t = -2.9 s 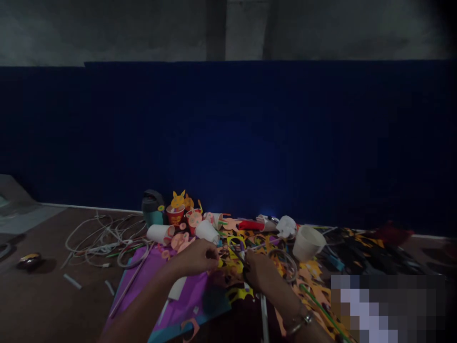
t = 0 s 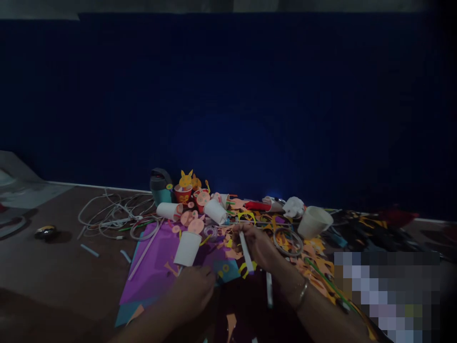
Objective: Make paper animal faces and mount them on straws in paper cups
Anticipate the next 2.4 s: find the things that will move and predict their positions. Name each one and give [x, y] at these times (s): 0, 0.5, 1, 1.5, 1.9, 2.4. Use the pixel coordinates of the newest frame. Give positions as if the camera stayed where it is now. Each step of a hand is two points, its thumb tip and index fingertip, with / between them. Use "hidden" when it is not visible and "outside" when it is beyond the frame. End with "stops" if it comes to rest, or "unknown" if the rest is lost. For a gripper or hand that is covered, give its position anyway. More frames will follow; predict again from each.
white marker with purple end: [246, 252] [237, 252] [234, 257] stops
right hand: [244, 234]/[231, 228] [224, 250]/[227, 256] [226, 262]/[229, 262] stops

